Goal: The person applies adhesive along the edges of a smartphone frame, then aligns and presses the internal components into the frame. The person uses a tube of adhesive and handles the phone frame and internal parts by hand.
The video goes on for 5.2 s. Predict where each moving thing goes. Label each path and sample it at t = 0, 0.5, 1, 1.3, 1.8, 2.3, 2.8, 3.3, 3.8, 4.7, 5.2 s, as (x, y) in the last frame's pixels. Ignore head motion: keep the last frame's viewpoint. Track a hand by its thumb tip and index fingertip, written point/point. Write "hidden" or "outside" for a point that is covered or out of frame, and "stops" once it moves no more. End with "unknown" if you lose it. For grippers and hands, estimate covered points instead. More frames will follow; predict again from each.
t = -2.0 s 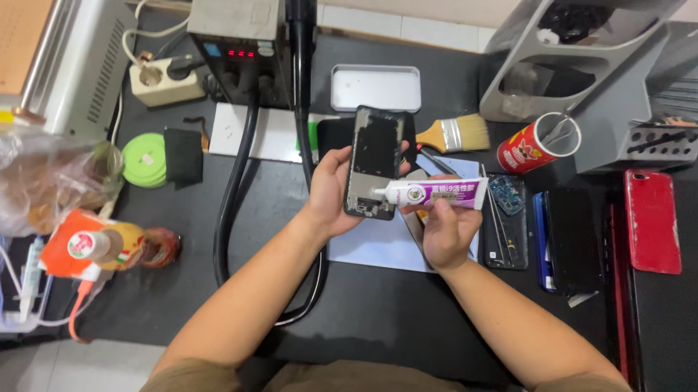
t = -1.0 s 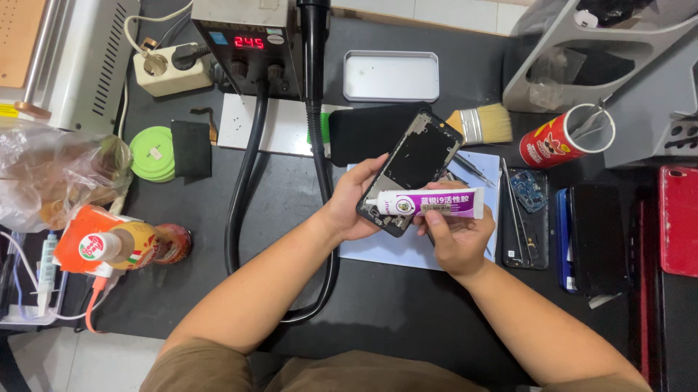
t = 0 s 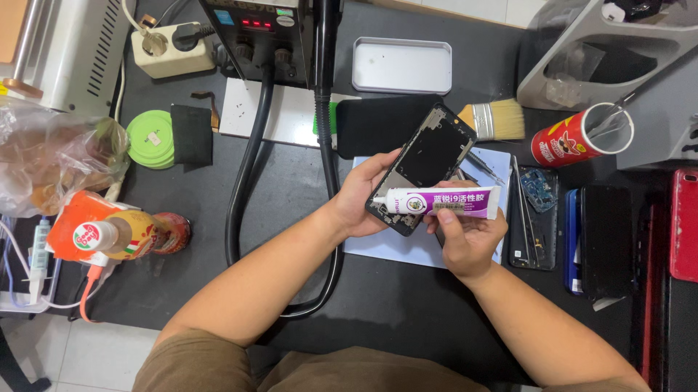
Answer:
black smartphone frame: (422, 168) (421, 168) (422, 169) (421, 168) (420, 166) (420, 165) (415, 161) (413, 160) stops
left hand: (396, 150)/(432, 168) (395, 151)/(431, 166) (397, 150)/(433, 167) (395, 151)/(430, 163) (394, 150)/(430, 162) (393, 149)/(429, 162) (388, 146)/(434, 149) (386, 145)/(434, 147) stops
right hand: (443, 209)/(440, 188) (440, 211)/(438, 191) (441, 211)/(438, 191) (439, 212)/(436, 195) (438, 213)/(437, 194) (439, 213)/(438, 192) (441, 213)/(441, 192) (444, 214)/(443, 193) (448, 214)/(441, 197) (454, 216)/(445, 200) (458, 215)/(451, 198)

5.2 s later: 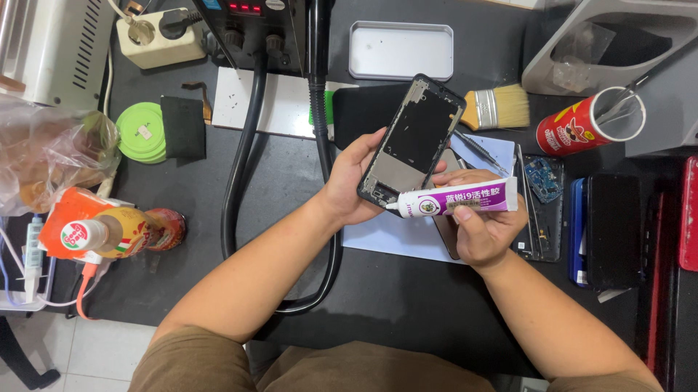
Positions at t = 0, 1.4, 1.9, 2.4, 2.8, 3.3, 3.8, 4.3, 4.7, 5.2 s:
black smartphone frame: (411, 145) (411, 143) (411, 143) (410, 142) (410, 142) (409, 142) (387, 128) (393, 134) (386, 127) (403, 143)
white and purple adhesive tube: (455, 199) (464, 197) (462, 200) (463, 198) (467, 199) (466, 198) (492, 153) (466, 159) (471, 155) (506, 138)
left hand: (381, 130)/(434, 136) (382, 129)/(433, 133) (380, 127)/(433, 131) (379, 128)/(431, 130) (379, 128)/(430, 130) (379, 126)/(431, 130) (353, 118)/(411, 109) (358, 124)/(414, 117) (347, 114)/(403, 100) (375, 125)/(433, 124)
right hand: (461, 207)/(454, 189) (470, 205)/(462, 185) (468, 207)/(461, 187) (468, 206)/(459, 186) (472, 207)/(464, 185) (472, 206)/(464, 187) (480, 177)/(516, 172) (405, 205)/(455, 174) (414, 190)/(460, 171) (438, 166)/(489, 154)

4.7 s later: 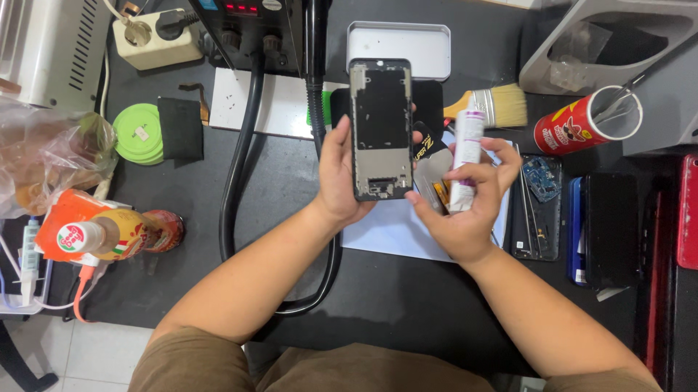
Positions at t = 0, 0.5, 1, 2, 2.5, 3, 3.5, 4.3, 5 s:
black smartphone frame: (382, 130) (398, 145) (384, 134) (385, 143) (392, 168) (393, 167) (394, 169) stops
white and purple adhesive tube: (466, 156) (500, 139) (518, 135) (503, 142) (467, 154) (457, 156) (456, 155) (453, 155) (450, 158)
left hand: (343, 117)/(398, 103) (371, 127)/(428, 126) (352, 113)/(406, 103) (348, 112)/(406, 108) (353, 116)/(426, 123) (357, 123)/(419, 129) (361, 126)/(421, 133) (362, 135)/(416, 134) (364, 139)/(417, 139)
right hand: (410, 192)/(455, 172) (434, 167)/(484, 155) (476, 153)/(506, 152) (494, 154)/(514, 139) (458, 167)/(478, 140) (449, 169)/(468, 145) (447, 168)/(466, 144) (445, 168)/(461, 146) (443, 171)/(459, 148)

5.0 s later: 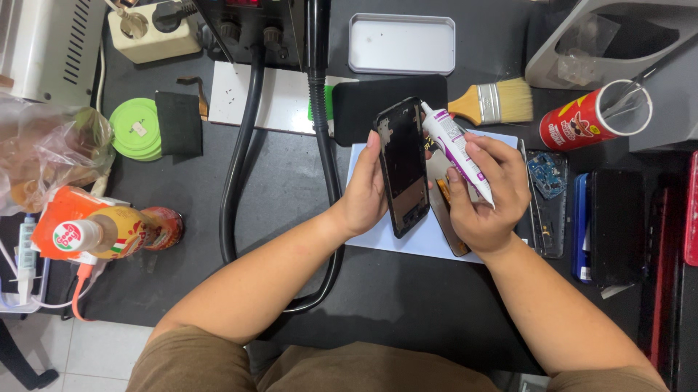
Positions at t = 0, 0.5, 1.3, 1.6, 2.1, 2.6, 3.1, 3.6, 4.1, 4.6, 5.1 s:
white and purple adhesive tube: (458, 154) (454, 155) (452, 155) (448, 156) (449, 158) stops
left hand: (369, 133)/(423, 134) (368, 135)/(423, 136) (373, 138)/(426, 138) (373, 139)/(428, 139) (372, 140)/(427, 143) (369, 140)/(424, 146) (370, 140)/(425, 138) (370, 139)/(425, 137) (366, 138)/(418, 127) (362, 133)/(411, 116) (362, 133)/(412, 116)
right hand: (450, 167)/(468, 144) (447, 169)/(465, 146) (446, 169)/(461, 148) (444, 170)/(457, 149) stops

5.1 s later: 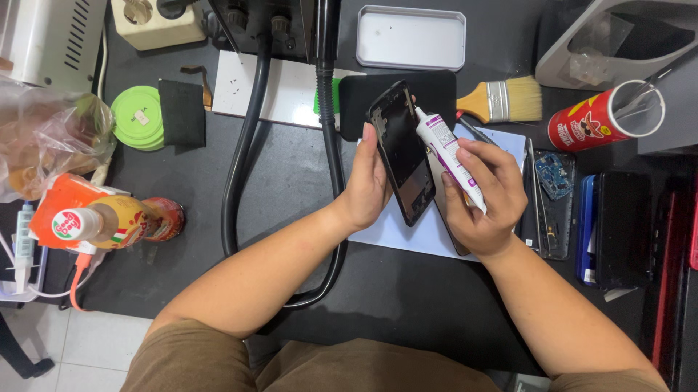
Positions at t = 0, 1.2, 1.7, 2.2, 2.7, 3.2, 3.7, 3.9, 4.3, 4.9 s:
black smartphone frame: (401, 152) (398, 150) (395, 148) (394, 146) stops
left hand: (366, 127)/(417, 110) (357, 124)/(409, 102) (351, 120)/(404, 97) (349, 119)/(400, 95) (350, 118)/(400, 94) (350, 120)/(401, 95) (350, 122)/(403, 99) (351, 121)/(403, 97) (353, 121)/(402, 96) (348, 119)/(396, 92)

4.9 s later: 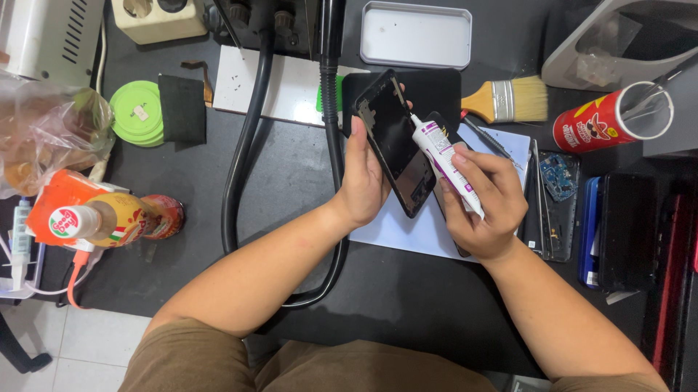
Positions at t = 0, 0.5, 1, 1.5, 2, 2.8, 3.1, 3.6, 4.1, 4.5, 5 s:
black smartphone frame: (395, 143) (391, 142) (388, 140) (384, 139) (378, 136) (372, 133) (369, 133) (364, 131) (363, 134) stops
white and purple adhesive tube: (447, 166) (446, 167) (444, 168) (443, 169) (442, 171) (441, 174) (441, 176) (440, 176) (442, 178) stops
left hand: (352, 118)/(401, 92) (348, 119)/(394, 91) (341, 119)/(390, 89) (337, 120)/(386, 89) (332, 119)/(377, 85) (326, 120)/(371, 86) (323, 121)/(368, 87) (318, 123)/(361, 86) (314, 126)/(360, 92) (310, 134)/(353, 92) (308, 136)/(351, 95)
right hand: (445, 175)/(456, 155) (443, 175)/(454, 154) (442, 178)/(452, 155) (442, 179)/(451, 157) (438, 180)/(451, 158) (436, 181)/(449, 160) (436, 184)/(448, 162) (436, 183)/(448, 161) (438, 186)/(449, 165) stops

